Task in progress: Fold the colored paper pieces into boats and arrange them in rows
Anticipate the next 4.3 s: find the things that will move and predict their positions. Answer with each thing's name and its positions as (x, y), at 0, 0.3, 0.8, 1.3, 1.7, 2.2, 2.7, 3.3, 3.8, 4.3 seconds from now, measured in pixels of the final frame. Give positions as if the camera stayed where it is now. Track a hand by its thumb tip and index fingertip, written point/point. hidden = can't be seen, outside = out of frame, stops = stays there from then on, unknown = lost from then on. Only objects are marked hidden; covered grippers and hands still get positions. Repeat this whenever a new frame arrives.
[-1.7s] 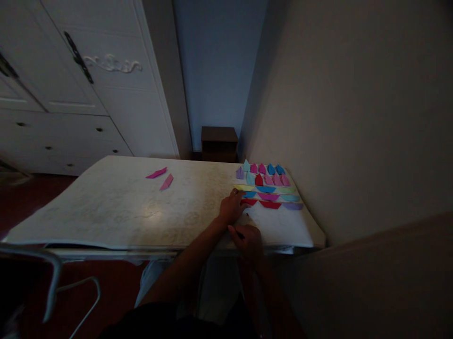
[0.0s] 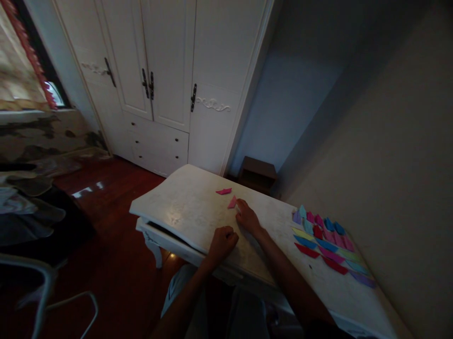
long light pink paper boat: (232, 202) (231, 207) (248, 210) (316, 258) (378, 295) (350, 280) (355, 283) stops
left hand: (233, 235)/(227, 241) (234, 235)/(228, 242) (235, 234)/(229, 241) (238, 231)/(230, 241) (240, 232)/(230, 241) (240, 233)/(232, 240) (240, 232)/(231, 240) (240, 230)/(232, 241) (226, 194)/(221, 188) (232, 194)/(230, 190)
right hand: (240, 214)/(234, 201) (235, 207)/(229, 204) (247, 214)/(247, 206) (322, 263)/(319, 254) (373, 296)/(372, 286) (360, 295)/(348, 274) (348, 291)/(342, 276) (340, 282)/(333, 289) (298, 261)/(300, 280) (295, 263)/(297, 279)

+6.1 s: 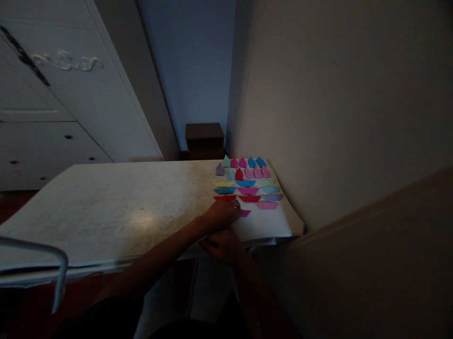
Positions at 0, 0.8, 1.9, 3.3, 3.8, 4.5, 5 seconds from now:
left hand: (241, 215)/(240, 216) (214, 213)/(211, 215) (144, 219)/(140, 232) stops
right hand: (201, 243)/(208, 251) (202, 240)/(211, 248) (168, 223)/(176, 234) (169, 225)/(176, 235) stops

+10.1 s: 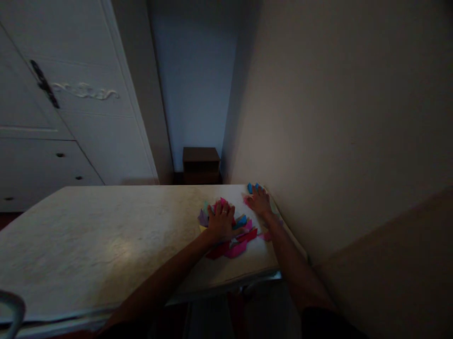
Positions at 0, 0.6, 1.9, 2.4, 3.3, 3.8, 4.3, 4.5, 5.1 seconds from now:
long magenta paper boat: (236, 250) (237, 251) (225, 266) (225, 266) (225, 266) (225, 266) (225, 269) (216, 265) (208, 268)
small magenta paper boat: (218, 205) (218, 205) (177, 220) stops
small magenta paper boat: (224, 202) (225, 203) (185, 211) stops
small blue paper boat: (251, 188) (245, 194) (195, 213) stops
small blue paper boat: (258, 187) (251, 192) (199, 206) stops
small lavender paper boat: (202, 218) (201, 214) hidden hidden hidden hidden (142, 241) stops
long yellow paper boat: hidden (199, 223) hidden hidden hidden (114, 246) stops
long blue paper boat: (241, 221) (235, 220) (199, 239) stops
long pale yellow-green paper boat: (264, 211) (264, 211) (264, 211) (231, 219) hidden hidden (220, 220) stops
long blue paper boat: hidden (209, 247) (203, 253) (203, 253) (203, 253) (203, 253) (190, 250) (185, 249) (169, 246)
long magenta paper boat: hidden (242, 226) (223, 235) (223, 235) (223, 235) (223, 235) (223, 237) (217, 241) (212, 242)
long pale blue paper boat: (267, 220) (267, 220) (267, 220) hidden hidden (226, 211) stops
long red paper boat: (217, 251) (219, 249) (212, 259) (212, 259) (212, 259) (212, 259) (197, 255) (191, 253) (173, 249)
long red paper boat: (247, 236) (247, 236) (247, 236) (247, 236) hidden hidden (220, 252) (215, 253) (218, 250)
left hand: (244, 228)/(233, 206) (237, 231)/(232, 209) (167, 246)/(159, 224) (160, 249)/(159, 232) (145, 232)/(140, 231) (155, 245)/(156, 237) (215, 268)/(212, 249) (205, 266)/(205, 252) (170, 250)/(171, 241)
right hand: (248, 195)/(253, 186) (241, 198)/(244, 193) (237, 211)/(238, 203) (239, 219)/(242, 208) (198, 215)/(202, 202) (228, 220)/(230, 209) (230, 256)/(228, 226) (221, 256)/(220, 232) (219, 252)/(219, 234)

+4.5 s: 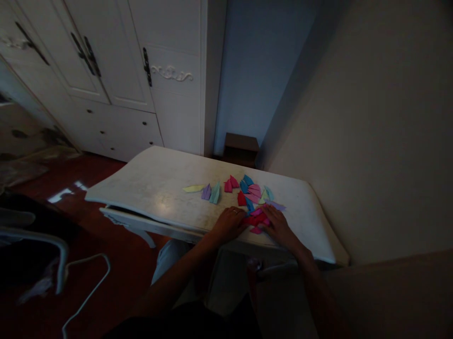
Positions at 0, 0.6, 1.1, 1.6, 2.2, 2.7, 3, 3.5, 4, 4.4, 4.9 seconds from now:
small lavender paper boat: (206, 192) (206, 192) hidden hidden hidden (203, 183) hidden hidden hidden hidden hidden
small mint paper boat: (215, 197) (215, 197) (215, 197) (215, 197) (215, 197) (215, 197) (215, 197) (215, 197) (215, 197) (211, 198) (204, 191)
long blue paper boat: (231, 210) (220, 204) (214, 188) (212, 190) (209, 194) (211, 192) (208, 195) (205, 199) (201, 204) (210, 207) (205, 204)
long red paper boat: (235, 214) (223, 206) (220, 211) (220, 211) (220, 211) (220, 211) (220, 211) (220, 211) (220, 211) (217, 214) (216, 206)
left hand: (247, 226)/(248, 217) (222, 206)/(223, 200) (212, 190)/(215, 189) (213, 190)/(213, 191) (201, 196)/(208, 188) (207, 196)/(210, 186) (210, 192)/(211, 186) (211, 191)/(217, 185) (203, 195)/(209, 192) (209, 201)/(209, 197) (205, 195)/(205, 188)
right hand: (258, 225)/(259, 207) (259, 220)/(259, 208) (260, 220)/(260, 209) (260, 220)/(260, 209) (260, 220)/(260, 209) (260, 220)/(261, 209) (261, 219)/(262, 209) (262, 220)/(262, 212) (263, 218)/(262, 213) (224, 220)/(214, 209) (218, 213)/(214, 203)

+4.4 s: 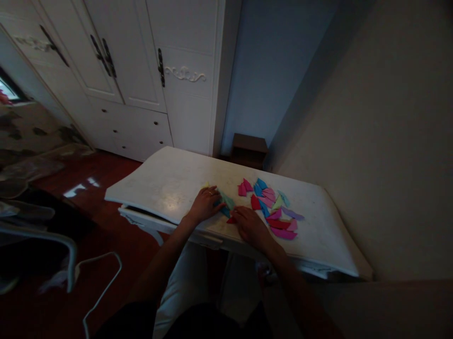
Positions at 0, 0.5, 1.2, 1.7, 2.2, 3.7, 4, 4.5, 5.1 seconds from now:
long magenta paper boat: (283, 234) (283, 234) (283, 234) (283, 234) (283, 234) (283, 234) (278, 231) (269, 227) hidden
small mint paper boat: (228, 202) (217, 194) (218, 190) stops
small red paper boat: (255, 202) (255, 202) (255, 202) (255, 202) (255, 202) (255, 202) (255, 202) (248, 200) (240, 198)
long blue paper boat: (265, 209) (265, 209) (265, 209) (265, 209) (265, 209) (265, 209) (265, 209) (255, 203) hidden
long blue paper boat: (224, 211) (220, 207) (220, 197) (217, 191) hidden (210, 199) stops
long magenta paper boat: (275, 215) (275, 215) (275, 215) (275, 215) (275, 215) hidden (269, 220) (264, 213) hidden
long red paper boat: (232, 218) (232, 210) (230, 201) (231, 196) (236, 196) (226, 194) stops
left hand: (224, 204)/(223, 200) (220, 198)/(220, 191) (224, 210)/(223, 207) (218, 201)/(218, 199) (226, 201)/(230, 196) (240, 211)/(242, 206) (241, 208)/(243, 202) (250, 212)/(254, 209) (247, 219)/(249, 221)
right hand: (240, 225)/(230, 214) (234, 217)/(229, 207) (231, 208)/(229, 202) (232, 202)/(231, 199) (236, 199)/(235, 197) (273, 217)/(272, 205) (266, 226)/(268, 211) (261, 213)/(260, 207) (241, 191)/(242, 188)

